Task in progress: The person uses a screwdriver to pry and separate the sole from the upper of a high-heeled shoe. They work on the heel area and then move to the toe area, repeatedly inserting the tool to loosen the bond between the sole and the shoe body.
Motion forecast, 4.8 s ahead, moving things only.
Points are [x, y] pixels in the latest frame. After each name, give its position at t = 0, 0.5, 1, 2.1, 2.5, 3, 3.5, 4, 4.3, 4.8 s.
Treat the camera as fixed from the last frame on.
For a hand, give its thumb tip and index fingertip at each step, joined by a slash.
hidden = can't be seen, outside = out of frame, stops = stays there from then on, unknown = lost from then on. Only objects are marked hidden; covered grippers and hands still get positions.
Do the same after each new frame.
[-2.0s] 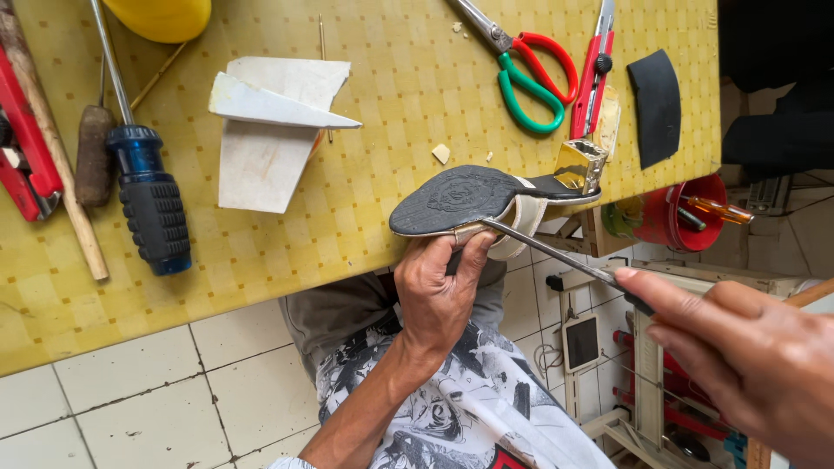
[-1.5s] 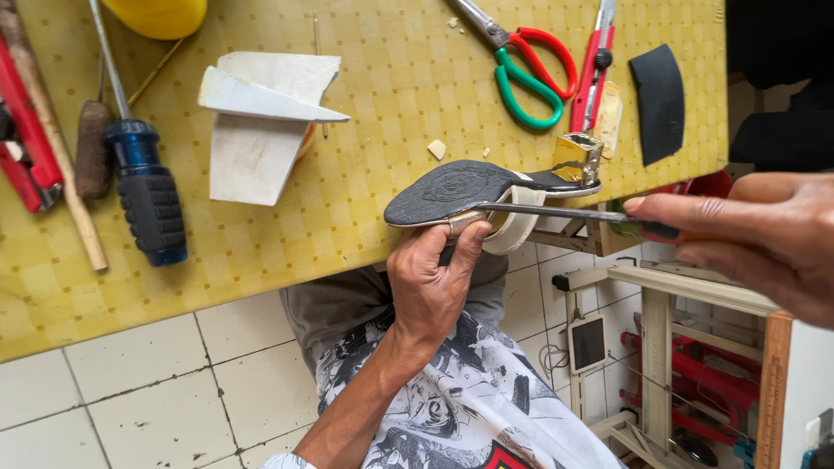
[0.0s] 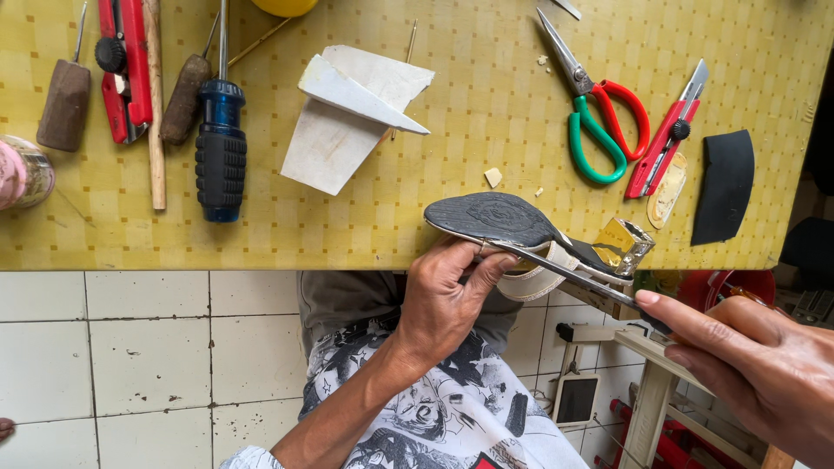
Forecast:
high-heeled sandal with black sole and gold heel: [526, 238] [520, 236] [518, 239] [515, 253] [526, 265] stops
long screwdriver with orange and black handle: [625, 301] [610, 316] [610, 330] [620, 313] [646, 339] [650, 356] [638, 352] [628, 347] [618, 361] [634, 321]
left hand: [509, 260]/[505, 257] [506, 260]/[496, 260] [503, 265]/[497, 257] [512, 295]/[472, 321] [533, 286]/[530, 269] [533, 296]/[528, 276] [523, 284]/[512, 275] [526, 289]/[513, 280] [526, 284]/[507, 279] [517, 295]/[507, 284]
right hand: [682, 352]/[649, 288] [661, 352]/[610, 306] [650, 366]/[607, 330] [689, 360]/[639, 286] [722, 409]/[681, 332] [713, 429]/[678, 348] [698, 413]/[665, 348] [689, 414]/[652, 333] [681, 407]/[645, 344] [698, 376]/[639, 300]

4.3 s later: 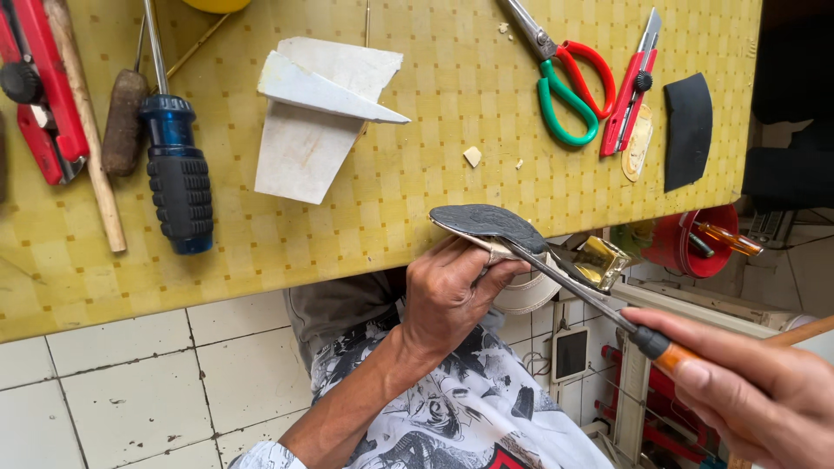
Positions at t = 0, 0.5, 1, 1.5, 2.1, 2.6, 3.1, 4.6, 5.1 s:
high-heeled sandal with black sole and gold heel: [519, 244] [522, 245] [519, 242] [520, 244] [516, 245] [516, 249] [512, 256] [492, 300] [500, 290]
long screwdriver with orange and black handle: [622, 322] [630, 280] [630, 295] [633, 322] [600, 311] [596, 315] [583, 311] [521, 366] [525, 371]
left hand: [526, 264]/[505, 262] [516, 276]/[504, 267] [520, 268]/[508, 260] [518, 270]/[502, 262] [515, 270]/[503, 251] [505, 271]/[485, 268] [508, 279]/[494, 265] [517, 325]/[482, 295] [527, 312]/[500, 300]
right hand: [688, 355]/[643, 300] [698, 322]/[632, 259] [692, 349]/[648, 277] [690, 371]/[648, 302] [647, 352]/[609, 299] [648, 346]/[592, 296] [630, 359]/[593, 294] [543, 409]/[533, 364] [550, 419]/[536, 375]

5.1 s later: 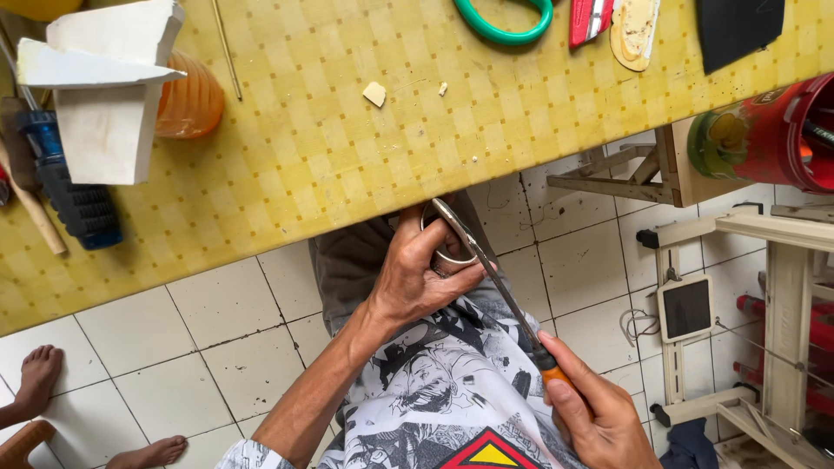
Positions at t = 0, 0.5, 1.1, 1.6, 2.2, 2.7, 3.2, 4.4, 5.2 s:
long screwdriver with orange and black handle: [529, 332] [536, 337] [534, 322] [524, 330] [518, 330] [529, 338] [533, 347] [567, 298] [526, 345]
left hand: [491, 263]/[457, 253] [484, 264]/[451, 255] [488, 262]/[461, 246] [492, 264]/[464, 246] [487, 266]/[460, 249] [484, 265]/[453, 256] [493, 257]/[469, 250] [480, 266]/[462, 247] [469, 262]/[456, 255]
right hand: [558, 387]/[546, 336] [580, 384]/[546, 337] [558, 373]/[550, 321] [559, 382]/[537, 333] [545, 379]/[527, 327] [558, 389]/[544, 340] [555, 400]/[546, 347] [607, 335]/[566, 286] [546, 388]/[534, 337]

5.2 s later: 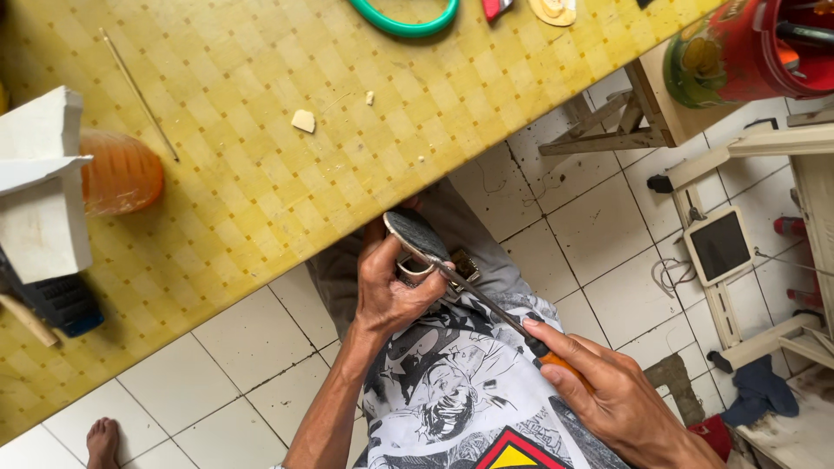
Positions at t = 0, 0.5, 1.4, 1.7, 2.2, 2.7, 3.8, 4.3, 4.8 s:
long screwdriver with orange and black handle: [523, 332] [516, 346] [503, 330] [503, 339] [544, 258] [538, 332] [500, 333] [496, 327] [522, 289]
right hand: [551, 373]/[530, 322] [561, 375]/[518, 340] [532, 367]/[511, 317] [538, 367]/[504, 330] [584, 271]/[529, 243] [573, 373]/[545, 321] [533, 349]/[499, 317] [524, 342]/[493, 313] [551, 313]/[513, 273]

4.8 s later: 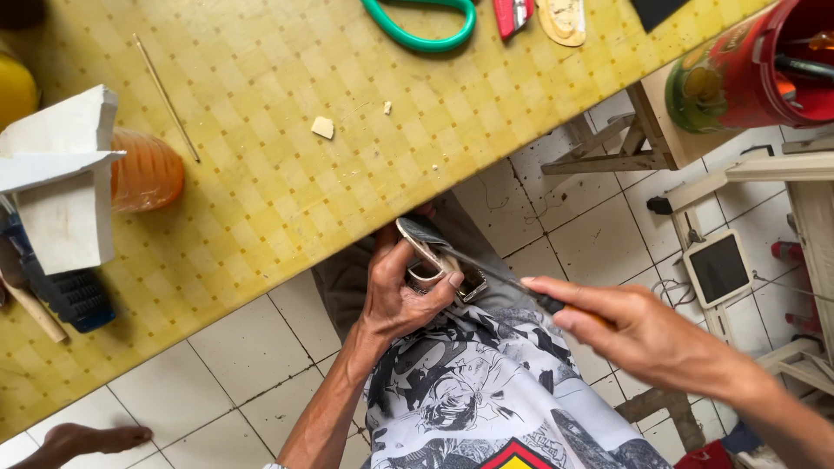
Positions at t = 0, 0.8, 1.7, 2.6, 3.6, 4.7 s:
long screwdriver with orange and black handle: [533, 296] [516, 330] [503, 319] [554, 248] [509, 331] [516, 328]
right hand: [562, 320]/[524, 280] [550, 376]/[535, 325] [524, 354]/[513, 313] [604, 256]/[551, 236] [548, 353]/[506, 325] [543, 369]/[526, 320]

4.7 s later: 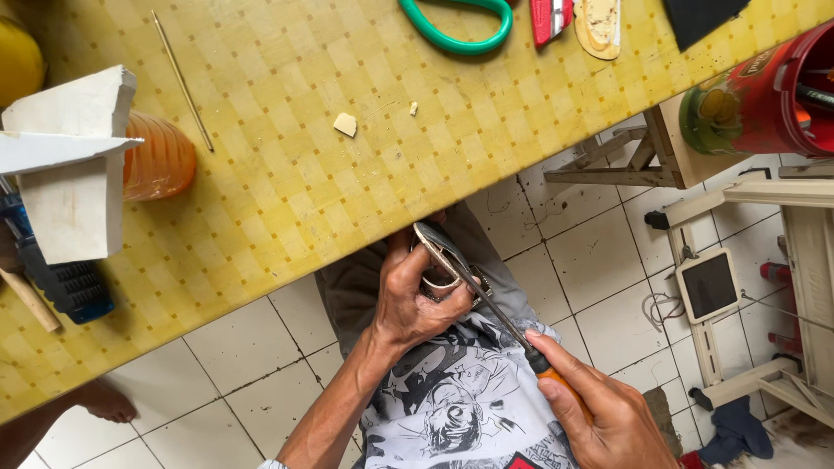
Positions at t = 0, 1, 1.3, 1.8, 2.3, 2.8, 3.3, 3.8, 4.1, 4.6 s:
high-heeled sandal with black sole and gold heel: [444, 261] [437, 261] [439, 259] [448, 256] [448, 259] [439, 254] [435, 255] [441, 257] [427, 257] [443, 262]
long screwdriver with orange and black handle: [523, 341] [505, 335] [505, 331] [534, 290] [537, 303] [517, 328] [515, 325] [519, 314] [475, 293] [564, 366]
left hand: [458, 273]/[446, 268] [453, 278]/[436, 278] [462, 264]/[441, 285] [450, 255]/[447, 266] [450, 258]/[446, 268] [448, 260]/[438, 272] [443, 262]/[439, 271] [444, 264]/[443, 270] [431, 263]/[438, 264] [440, 268]/[444, 273]
right hand: [549, 385]/[533, 334] [526, 372]/[505, 323] [525, 371]/[511, 317] [572, 316]/[533, 281] [574, 335]/[541, 290] [539, 368]/[526, 317] [531, 363]/[523, 314] [534, 348]/[524, 304] [504, 312]/[469, 278] [594, 402]/[577, 355]

